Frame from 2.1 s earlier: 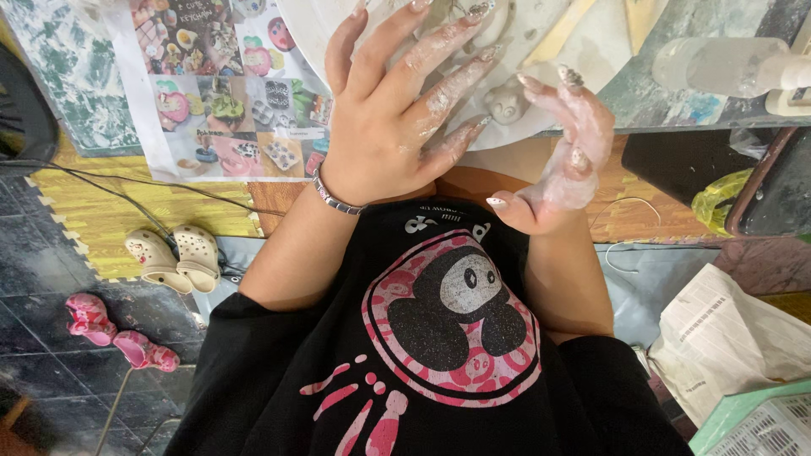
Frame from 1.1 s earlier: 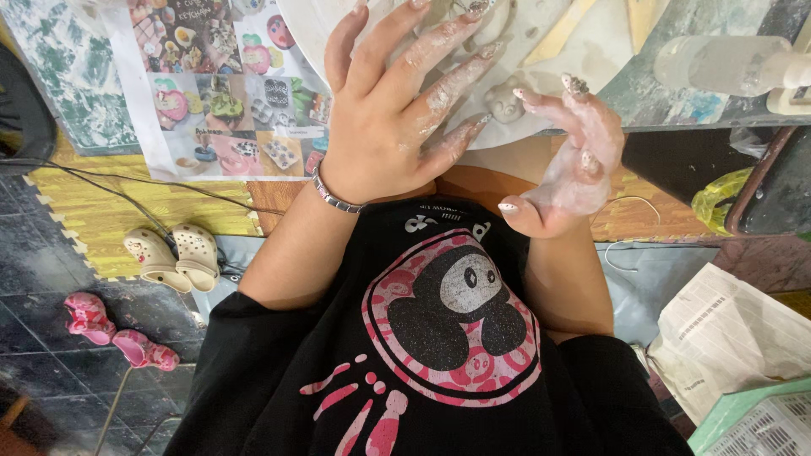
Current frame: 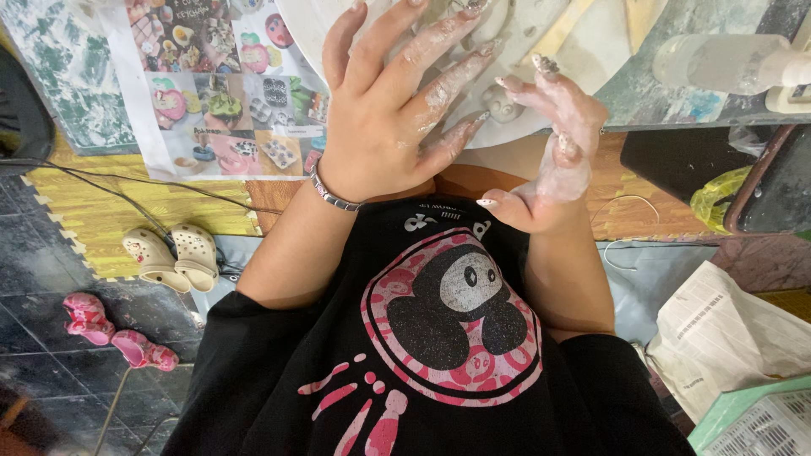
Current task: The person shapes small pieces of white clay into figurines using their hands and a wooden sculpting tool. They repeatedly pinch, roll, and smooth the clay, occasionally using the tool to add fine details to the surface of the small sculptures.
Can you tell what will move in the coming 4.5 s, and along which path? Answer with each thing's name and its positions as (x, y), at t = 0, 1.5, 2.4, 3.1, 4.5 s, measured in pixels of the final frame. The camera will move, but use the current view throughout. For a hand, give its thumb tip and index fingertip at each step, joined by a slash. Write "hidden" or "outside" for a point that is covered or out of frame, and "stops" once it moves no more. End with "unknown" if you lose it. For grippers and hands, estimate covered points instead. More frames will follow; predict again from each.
right hand: (483, 196)/(564, 138) (494, 195)/(580, 141) (484, 195)/(565, 138) (490, 195)/(574, 136) (501, 198)/(599, 142)

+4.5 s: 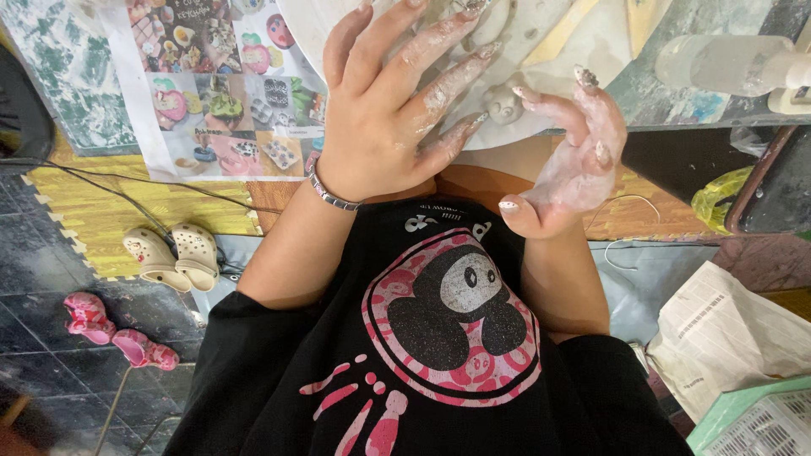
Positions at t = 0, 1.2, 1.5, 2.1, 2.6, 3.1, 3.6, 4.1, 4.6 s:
round white turntable: (475, 19) (471, 16) (470, 16) (477, 12) (495, 18) (500, 21) stops
left hand: (447, 126)/(481, 57) (461, 146)/(486, 86) (484, 213)/(519, 168) (489, 216)/(520, 178) (475, 177)/(485, 137) (369, 82)/(332, 21) (370, 75)/(313, 3) (383, 74)/(357, 12) (400, 70)/(395, 50)
right hand: (502, 198)/(600, 143) (544, 124)/(635, 99) (608, 121)/(738, 98) (579, 124)/(700, 90) (571, 169)/(649, 139) (541, 132)/(561, 102) (524, 95)/(534, 69) (515, 92)/(520, 71) (484, 104)/(508, 92)

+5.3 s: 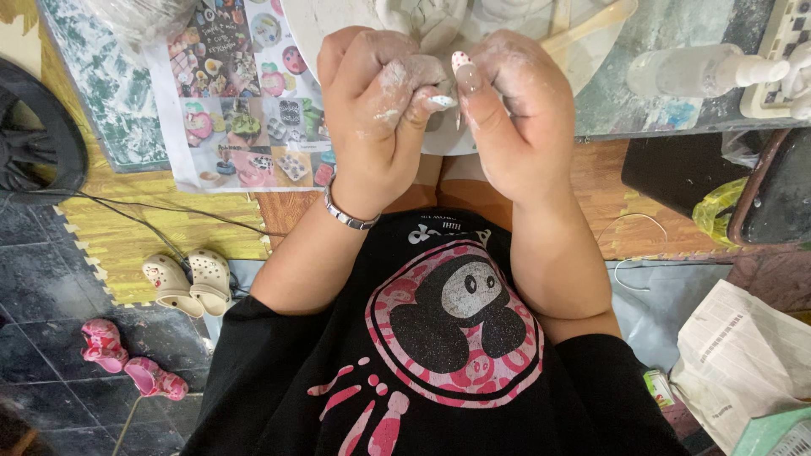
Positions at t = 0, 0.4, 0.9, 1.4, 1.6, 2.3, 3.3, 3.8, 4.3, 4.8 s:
small clay animal head: (433, 117) (441, 108) (438, 113) (453, 115) (444, 118) hidden (431, 107) stops
left hand: (444, 88)/(436, 71) (443, 90)/(433, 71) (443, 92)/(436, 73) (453, 100)/(443, 88) (446, 98)/(441, 85) (457, 101)/(447, 89) (395, 77)/(386, 56) (453, 123)/(433, 75) (491, 175)/(490, 135) (444, 113)/(444, 106)
right hand: (462, 72)/(466, 99) (465, 73)/(465, 95) (455, 83)/(459, 95) (480, 89)/(475, 104) (460, 94)/(462, 108) (467, 89)/(480, 111) (544, 65)/(522, 67) (514, 114)/(498, 88) (496, 148)/(481, 103) (499, 128)/(504, 89)

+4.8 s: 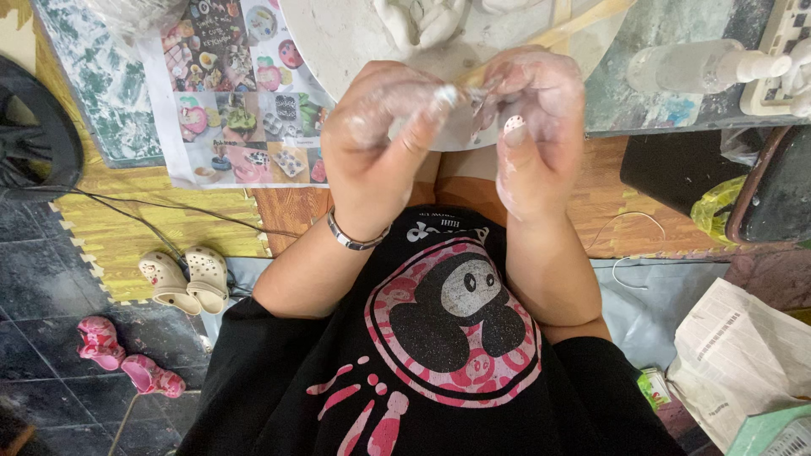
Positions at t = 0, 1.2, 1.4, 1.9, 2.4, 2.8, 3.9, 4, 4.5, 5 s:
left hand: (447, 109)/(447, 102) (395, 95)/(387, 90) (389, 100)/(372, 112) (399, 91)/(378, 96) (423, 125)/(438, 150) (434, 150)/(444, 148) (431, 153)/(445, 146) (439, 152)/(448, 142) (441, 138)/(448, 129) (446, 132)/(444, 121)
right hand: (503, 125)/(509, 84) (532, 103)/(537, 72) (532, 104)/(539, 73) (521, 104)/(528, 84) (455, 168)/(471, 117) (451, 165)/(464, 127) (439, 149)/(461, 123) (437, 156)/(461, 121) (449, 144)/(468, 115) (448, 143)/(463, 111)

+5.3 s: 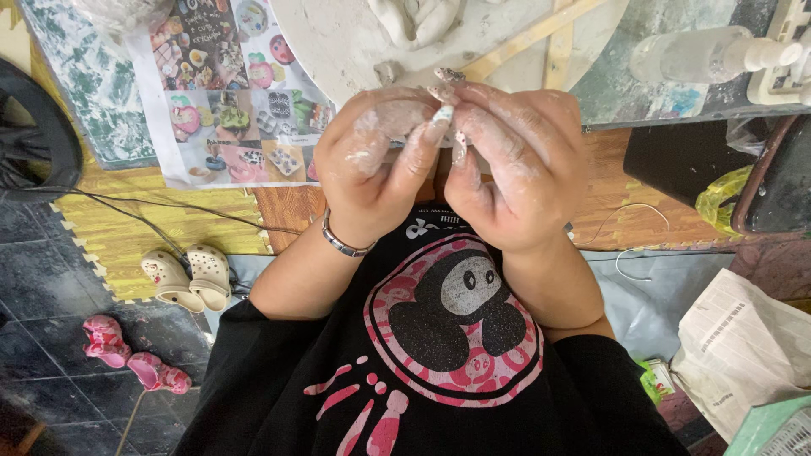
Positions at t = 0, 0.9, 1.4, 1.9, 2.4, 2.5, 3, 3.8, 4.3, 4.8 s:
wooden sculpting tool: (541, 30) (541, 30) (541, 30) (541, 30) (527, 37) (534, 49) (606, 16) (638, 104) (554, 74) (515, 76)
left hand: (437, 119)/(429, 112) (352, 87)/(349, 85) (361, 93)/(351, 96) (356, 85)/(348, 80) (319, 86)/(338, 97) (324, 93)/(330, 100) (375, 102)/(368, 100) (412, 94)/(407, 95) (409, 88)/(403, 78) (408, 89)/(399, 76)
right hand: (455, 139)/(468, 105) (553, 65)/(559, 30) (552, 58)/(555, 42) (540, 51)/(552, 44) (555, 61)/(531, 36) (557, 67)/(540, 44) (562, 58)/(566, 50) (621, 100)/(604, 82) (546, 98)/(551, 77) (519, 100)/(531, 72)

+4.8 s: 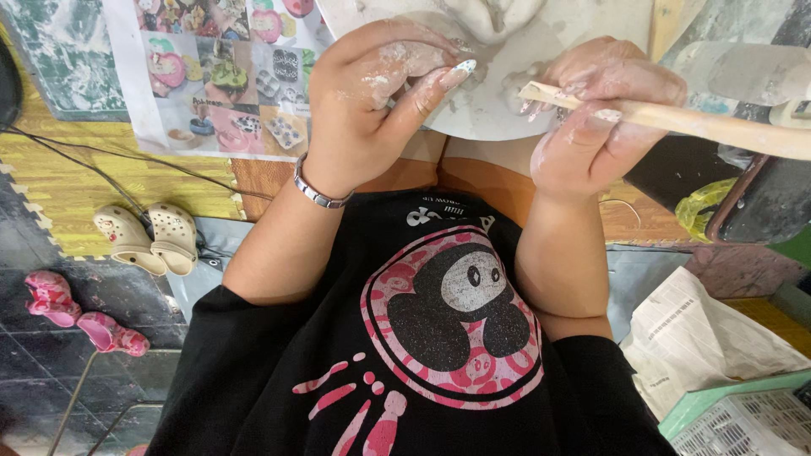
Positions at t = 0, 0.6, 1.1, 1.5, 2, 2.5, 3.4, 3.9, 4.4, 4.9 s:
wooden sculpting tool: (672, 119) (666, 115) (665, 119) (663, 119) (652, 123) (646, 123) (657, 35) (643, 184) (671, 128) (669, 125)
left hand: (458, 77)/(451, 60) (456, 73)/(450, 56) (457, 73)/(450, 60) (455, 74)/(449, 57) (456, 73)/(449, 59) (455, 71)/(451, 58) (460, 88)/(433, 77) (454, 77)/(449, 70) (456, 76)/(448, 73) (459, 78)/(455, 69)
right hand: (594, 115)/(604, 79) (589, 114)/(598, 79) (580, 112)/(592, 77) (576, 107)/(585, 75) (565, 108)/(567, 85) (560, 105)/(562, 87) (643, 14)/(650, 21) (609, 173)/(613, 132) (646, 118)/(646, 112) (648, 113)/(642, 110)

